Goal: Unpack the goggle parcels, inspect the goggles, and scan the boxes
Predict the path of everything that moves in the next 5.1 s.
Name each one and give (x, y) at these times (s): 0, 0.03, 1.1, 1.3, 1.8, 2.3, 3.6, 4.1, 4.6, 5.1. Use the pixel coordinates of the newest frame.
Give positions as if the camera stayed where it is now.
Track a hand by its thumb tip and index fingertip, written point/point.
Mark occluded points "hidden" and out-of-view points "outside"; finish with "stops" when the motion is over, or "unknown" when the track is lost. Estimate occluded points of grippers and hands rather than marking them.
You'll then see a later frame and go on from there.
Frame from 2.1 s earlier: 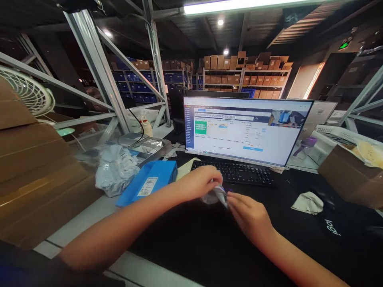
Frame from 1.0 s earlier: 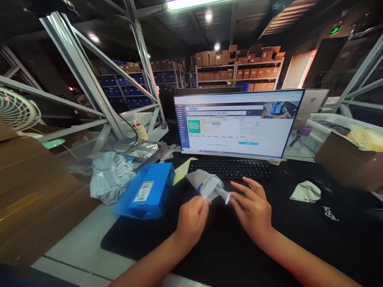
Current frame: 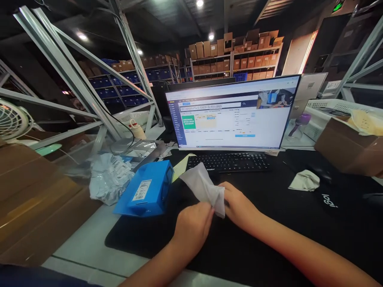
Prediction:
grey drawstring pouch: (204, 187) (204, 188) (209, 185) (211, 182) (205, 183) (227, 167) (183, 216) (193, 208) (194, 204) hidden
black zippered goggle case: hidden hidden hidden hidden hidden (204, 197) (190, 227) (196, 216) (198, 210) (201, 206)
left hand: (211, 210)/(209, 221) (214, 213)/(211, 224) (196, 213)/(195, 220) (194, 196)/(194, 182) (205, 187)/(205, 175) (195, 210)/(190, 199) (184, 231)/(190, 225) (190, 230)/(181, 219) (191, 224)/(189, 191) (198, 229)/(187, 188)
right hand: (221, 203)/(214, 205) (221, 203)/(215, 205) (252, 173)/(251, 168) (251, 165)/(251, 161) (206, 185)/(204, 174) (226, 171)/(227, 154) (192, 227)/(184, 218) (220, 218)/(211, 208) (214, 222)/(207, 208) (217, 220)/(206, 191)

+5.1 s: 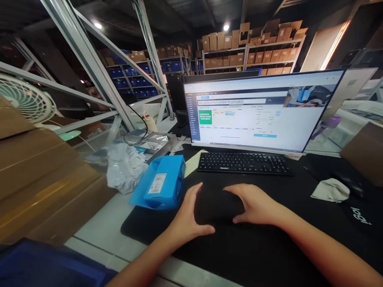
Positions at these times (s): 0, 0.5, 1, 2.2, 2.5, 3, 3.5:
black zippered goggle case: (217, 206) (225, 203) (226, 205) (245, 210) (242, 206) (224, 195) (236, 186)
left hand: (214, 229)/(203, 186) (195, 213)/(200, 214) (243, 207)/(237, 218) (243, 253)/(236, 195) (222, 239)/(229, 192) (196, 215)/(183, 188) (147, 195)/(143, 192)
right hand: (234, 222)/(222, 191) (243, 217)/(227, 187) (235, 219)/(219, 197) (256, 180)/(251, 176) (247, 173)/(240, 172) (239, 195)/(238, 164) (244, 181)/(243, 164)

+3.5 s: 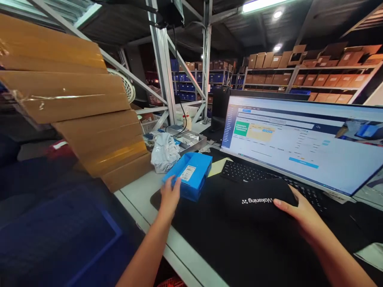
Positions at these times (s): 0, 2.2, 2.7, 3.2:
black zippered goggle case: (260, 201) hidden hidden (207, 200)
blue goggle box: (189, 175) (220, 200) (216, 189) (214, 189)
left hand: (178, 179)/(174, 176) (185, 196)/(180, 171) (180, 191)/(180, 159) (175, 177)/(187, 149)

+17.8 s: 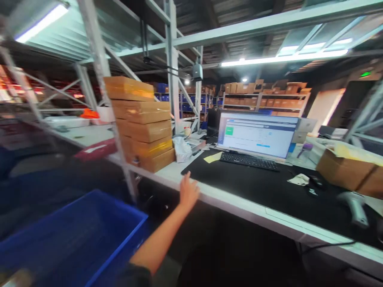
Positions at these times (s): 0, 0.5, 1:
crumpled white plastic mailer: (182, 149) (186, 142) (234, 146)
left hand: (196, 187)/(198, 184) (189, 153)/(190, 152) (228, 163)/(230, 161)

